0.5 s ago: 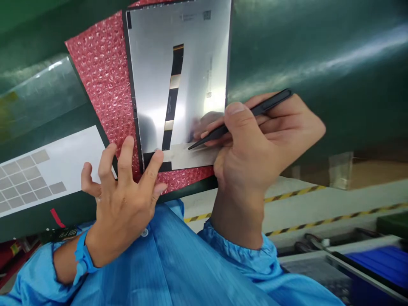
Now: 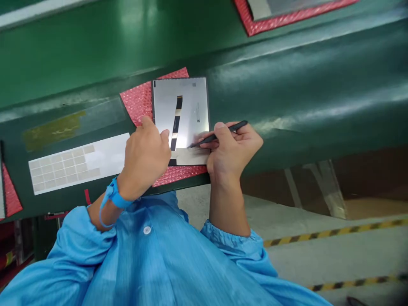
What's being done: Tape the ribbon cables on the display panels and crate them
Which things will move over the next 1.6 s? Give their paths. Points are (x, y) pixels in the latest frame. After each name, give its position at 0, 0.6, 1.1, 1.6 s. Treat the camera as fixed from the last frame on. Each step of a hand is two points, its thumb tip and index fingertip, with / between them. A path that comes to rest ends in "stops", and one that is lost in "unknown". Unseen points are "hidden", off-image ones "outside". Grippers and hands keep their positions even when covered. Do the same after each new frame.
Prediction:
display panel on pink bubble wrap: (181, 121) (173, 130) (121, 138) (26, 152)
left hand: (163, 132)/(154, 130) (164, 117)/(151, 113) unknown
right hand: (217, 120)/(222, 130) (215, 112)/(212, 128) unknown

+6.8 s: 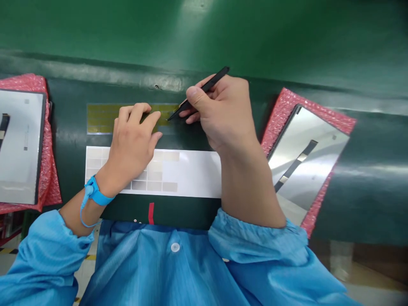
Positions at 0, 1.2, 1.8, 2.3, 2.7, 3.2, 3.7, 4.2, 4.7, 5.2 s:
black tweezers: (199, 93) (362, 181) (362, 176) (365, 177) (369, 176) (367, 177) (382, 183) (378, 175) (225, 163) (208, 161)
display panel on pink bubble wrap: (305, 163) (340, 147) (333, 150) (328, 152) (327, 152) (324, 151) (317, 147) (314, 143) (309, 150) (309, 150)
yellow tape piece: (168, 120) (289, 185) (284, 182) (286, 181) (289, 181) (288, 181) (266, 178) (279, 193) stops
left hand: (155, 133)/(160, 120) (267, 185)/(280, 173) (262, 185)/(285, 175) (268, 187)/(286, 177) (267, 187)/(284, 178) (264, 187)/(286, 181) (256, 202)/(292, 188) (274, 220)/(275, 192) (168, 189)/(170, 162) (173, 191)/(174, 164)
right hand: (182, 89)/(190, 94) (350, 163)/(352, 177) (328, 164)/(348, 172) (334, 162)/(346, 171) (334, 163)/(353, 174) (333, 164)/(350, 174) (354, 169)/(374, 182) (379, 160)/(388, 179) (207, 159)/(217, 163) (183, 161)/(200, 160)

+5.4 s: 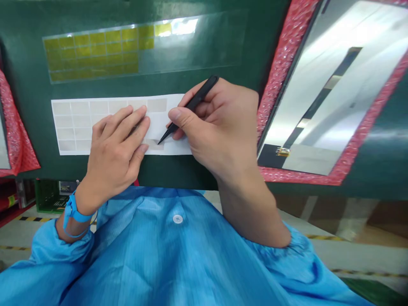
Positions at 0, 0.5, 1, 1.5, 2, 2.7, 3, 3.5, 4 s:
black tweezers: (188, 110) outside outside outside outside outside outside outside outside
display panel on pink bubble wrap: (335, 89) (335, 89) (374, 59) (369, 67) (375, 68) (379, 68) (378, 68) (381, 67) (378, 67)
gray tape piece: (154, 144) (361, 128) (325, 138) (330, 133) (330, 134) (319, 137) (307, 141) (301, 142) (297, 143)
left hand: (148, 146)/(155, 123) (181, 142)/(201, 120) (264, 153)/(290, 132) (267, 156)/(292, 134) (272, 157)/(303, 135) (273, 159)/(306, 135) (270, 159)/(298, 141) (277, 159)/(307, 145) (271, 156)/(296, 140)
right hand: (158, 108)/(180, 111) outside (398, 81)/outside (392, 73)/outside (389, 73)/outside (351, 85)/outside (368, 79)/outside (346, 85)/(407, 90) (344, 90)/(400, 94)

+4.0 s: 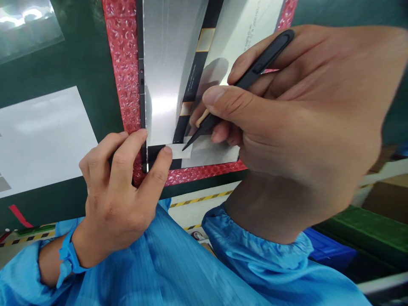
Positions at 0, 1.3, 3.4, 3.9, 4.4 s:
black tweezers: (238, 90) (289, 109) (228, 105) (251, 43) (251, 36)
display panel on pink bubble wrap: (200, 60) (208, 42) hidden hidden hidden
left hand: (156, 173)/(169, 153) (170, 186)/(176, 151) unknown
right hand: (190, 89)/(228, 93) (259, 93)/(290, 101) (270, 54)/(254, 85) outside/(251, 38) outside

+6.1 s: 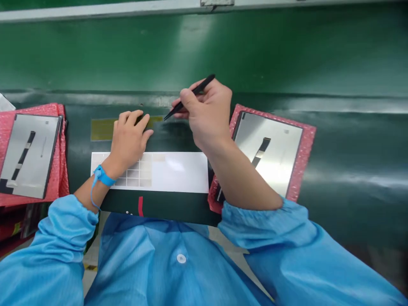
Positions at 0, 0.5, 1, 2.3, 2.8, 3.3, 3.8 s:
black tweezers: (189, 97) (185, 97) (183, 97) (239, 90) (321, 173) (331, 170) (329, 173)
display panel on pink bubble wrap: (265, 163) (265, 163) (265, 163) (265, 163) (287, 146) (281, 150) (282, 153)
yellow tape piece: (158, 119) (158, 119) (159, 121) (198, 120) (267, 183) (274, 182) (273, 183)
left hand: (148, 132)/(149, 119) (152, 136)/(154, 122) (152, 135)/(154, 122) (150, 129)/(150, 116) (243, 190)/(258, 176) (244, 193)/(249, 174) (243, 193)/(253, 175)
right hand: (178, 88)/(185, 95) (176, 92)/(184, 92) (174, 93)/(181, 92) (237, 76)/(241, 85) (309, 161)/(309, 171) (302, 163)/(313, 168) (303, 164)/(310, 168)

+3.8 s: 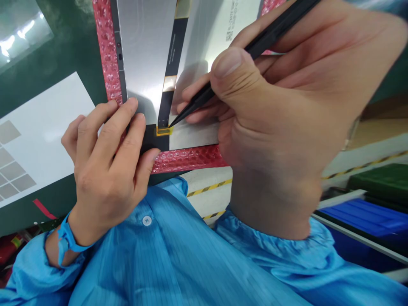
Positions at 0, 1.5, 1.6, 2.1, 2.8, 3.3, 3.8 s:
black tweezers: (249, 59) (305, 47) (306, 44) (280, 67) outside outside hidden
display panel on pink bubble wrap: (182, 47) (182, 39) (182, 36) (170, 57) stops
yellow tape piece: (164, 131) (159, 129) (158, 129) (156, 143) (156, 143) hidden hidden
gray tape piece: (8, 132) (8, 132) (8, 132) (8, 132) (8, 132) (36, 151) (4, 161)
left hand: (150, 154)/(154, 117) (157, 156)/(174, 129) (160, 162)/(177, 130) (111, 183)/(108, 154) (52, 193)/(18, 167) (48, 195)/outside (38, 192)/outside
right hand: (205, 59)/(211, 64) (262, 35)/(262, 56) (261, 39)/(255, 61) (278, 38)/(289, 64) outside outside unknown

